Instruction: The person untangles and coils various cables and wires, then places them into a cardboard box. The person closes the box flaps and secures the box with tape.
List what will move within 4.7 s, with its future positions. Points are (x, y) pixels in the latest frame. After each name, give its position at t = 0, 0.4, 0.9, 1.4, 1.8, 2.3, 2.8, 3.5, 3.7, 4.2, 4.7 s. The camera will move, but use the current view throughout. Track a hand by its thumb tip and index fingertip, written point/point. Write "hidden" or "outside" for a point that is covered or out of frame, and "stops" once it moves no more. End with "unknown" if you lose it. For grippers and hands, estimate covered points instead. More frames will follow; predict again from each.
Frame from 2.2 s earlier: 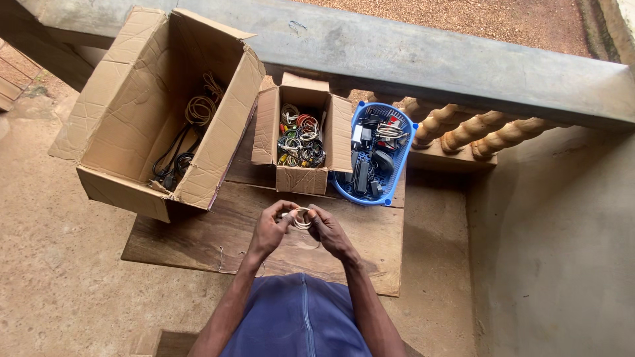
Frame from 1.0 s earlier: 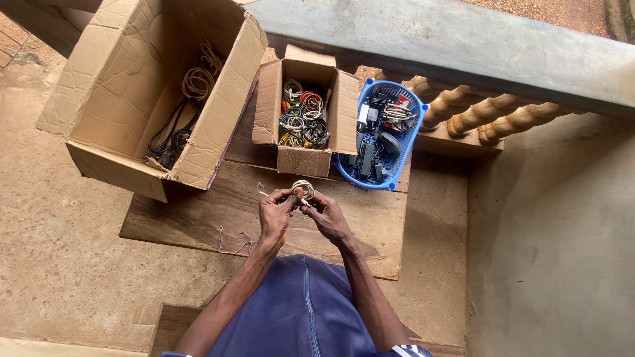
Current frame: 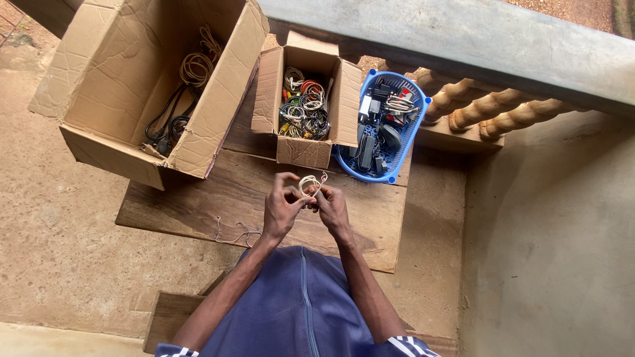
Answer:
white coiled cable: (310, 186) (307, 186) (305, 191) (307, 179) (306, 188) (297, 188) (291, 198) (302, 199) (291, 203) (302, 202) (305, 200)
left hand: (312, 197)/(303, 180) (308, 191)/(305, 188) (303, 189)/(305, 183) (280, 172)/(279, 168) (306, 192)/(302, 189) (294, 186)/(293, 175) (278, 183)/(280, 183) (298, 201)/(294, 198) (295, 201)/(283, 191) (295, 204)/(301, 190) (286, 193)/(300, 190)
right hand: (312, 187)/(305, 193) (311, 187)/(305, 189) (311, 188)/(305, 190) (315, 179)/(308, 189) (311, 188)/(307, 191) (303, 190)/(300, 190) (300, 196)/(301, 203) (305, 195)/(308, 203) (296, 201)/(298, 205) (307, 196)/(305, 204) (309, 192)/(305, 200)

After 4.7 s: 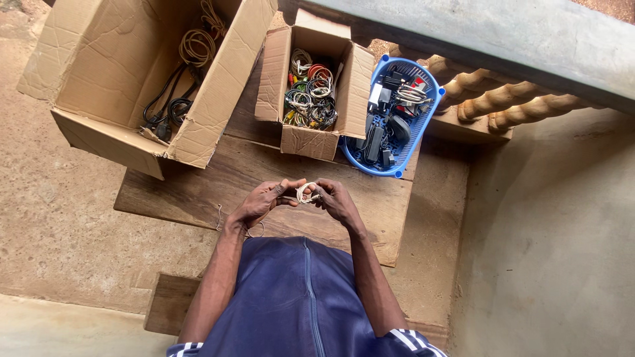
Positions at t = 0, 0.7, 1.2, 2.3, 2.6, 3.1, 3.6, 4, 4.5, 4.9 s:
white coiled cable: (308, 192) (299, 157) (300, 96) stops
thin grey wire: (220, 220) (220, 220) (241, 225) (324, 190) (319, 186) (302, 176) (245, 169) (223, 161) (231, 164) (257, 168)
left hand: (289, 186)/(303, 182) (276, 182)/(272, 163) (227, 212)/(216, 204) (305, 188)/(304, 188) (310, 181)/(307, 180) (306, 178)/(308, 180) (278, 170)/(288, 166) (273, 168)/(276, 161) (272, 176)/(277, 174) (285, 177)/(290, 180)
right hand: (312, 185)/(307, 192) (306, 158)/(301, 163) (291, 189)/(285, 187) (343, 175)/(344, 171) (319, 190)/(321, 180) (326, 165)/(321, 162) (282, 178)/(283, 179) (275, 177)/(278, 175) (284, 173)/(284, 171) (299, 171)/(303, 167)

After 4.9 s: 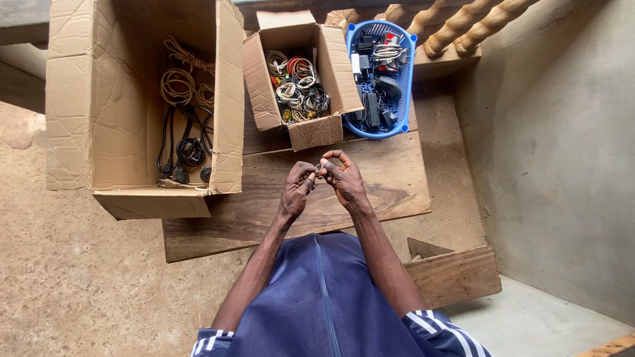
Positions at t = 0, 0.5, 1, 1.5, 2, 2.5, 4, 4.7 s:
thin grey wire: (319, 170) (329, 174) (349, 163) (344, 166) (332, 166) (319, 171) (296, 166) (305, 157)
left hand: (315, 173)/(320, 174) (325, 168)/(328, 178) (352, 169)/(348, 168) (341, 163)/(341, 159) (324, 167)/(322, 164) (316, 171)/(311, 164) (295, 168)/(296, 166) (300, 163)/(302, 151)
right hand: (323, 162)/(324, 157) (333, 165)/(328, 166) (350, 160)/(354, 158) (350, 160)/(345, 167) (364, 146)/(359, 154) (323, 171)/(324, 169) (298, 166)/(296, 158) (312, 157)/(307, 157)

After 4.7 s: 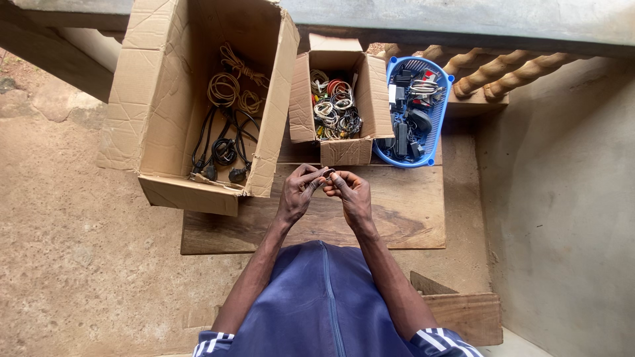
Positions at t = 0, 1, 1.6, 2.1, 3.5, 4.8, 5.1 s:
thin grey wire: (328, 175) (348, 174) (350, 173) (374, 181) (370, 179) (369, 176) (365, 183)
left hand: (324, 180)/(327, 168) (344, 178)/(347, 171) (349, 177)/(349, 174) (375, 189)/(379, 184) (366, 181)/(366, 178) (364, 180)/(365, 179) (366, 187)/(363, 185)
right hand: (335, 175)/(330, 174) (357, 178)/(351, 177) (364, 192)/(356, 180) (378, 183)/(377, 174) (376, 184)/(374, 176) (389, 169)/(382, 167) (377, 183)/(371, 178)

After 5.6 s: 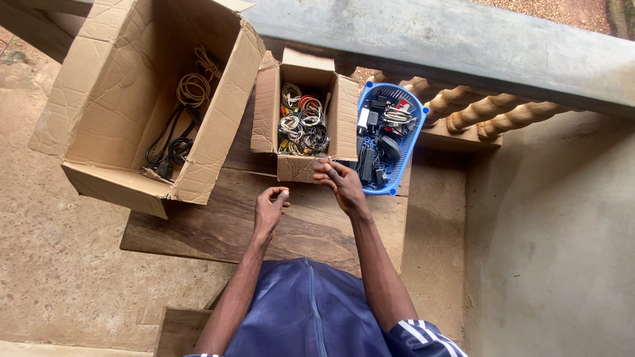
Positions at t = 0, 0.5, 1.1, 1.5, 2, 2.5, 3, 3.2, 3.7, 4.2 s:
small cardboard box: (305, 119) (296, 114) (286, 189) (283, 202) (281, 194) (277, 193) (284, 190) stops
left hand: (287, 192)/(288, 192) (275, 142)/(242, 135) (257, 222)/(243, 206) (254, 218)/(247, 209) (250, 239)/(270, 214) (260, 230)/(262, 210) (267, 206)/(286, 191) (262, 198)/(286, 190) (230, 203)/(235, 202) (255, 215)/(271, 193)
right hand: (327, 168)/(320, 164) (326, 144)/(341, 134) (313, 222)/(329, 205) (325, 218)/(329, 211) (312, 251)/(294, 219) (299, 243)/(304, 205) (279, 219)/(287, 202) (281, 216)/(289, 207) (278, 216)/(284, 203) (285, 214)/(293, 197)

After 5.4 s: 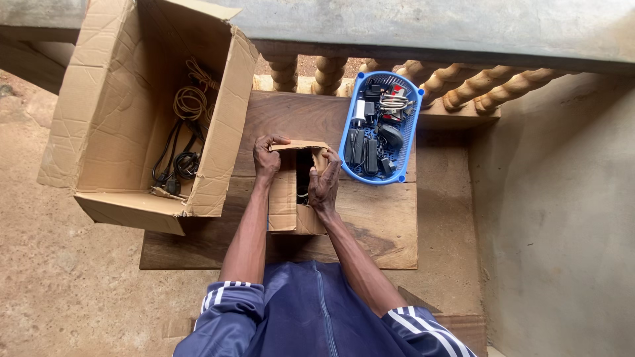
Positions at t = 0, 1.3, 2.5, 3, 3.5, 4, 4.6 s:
blue plastic basket of chargers: (380, 128) (380, 128) (377, 124) (380, 137) (355, 118) (356, 113) (361, 120)
left hand: (274, 155)/(286, 142) (276, 155)/(278, 153) (278, 176)/(265, 167) (290, 173)/(276, 168) (307, 113)/(318, 110) (317, 113)/(328, 116) (167, 142)/(174, 132)
right hand: (313, 167)/(325, 152) (333, 169)/(333, 156) (376, 172)/(379, 182) (387, 193)/(395, 190) (374, 174)/(383, 168) (373, 164)/(378, 161) (273, 158)/(283, 151)

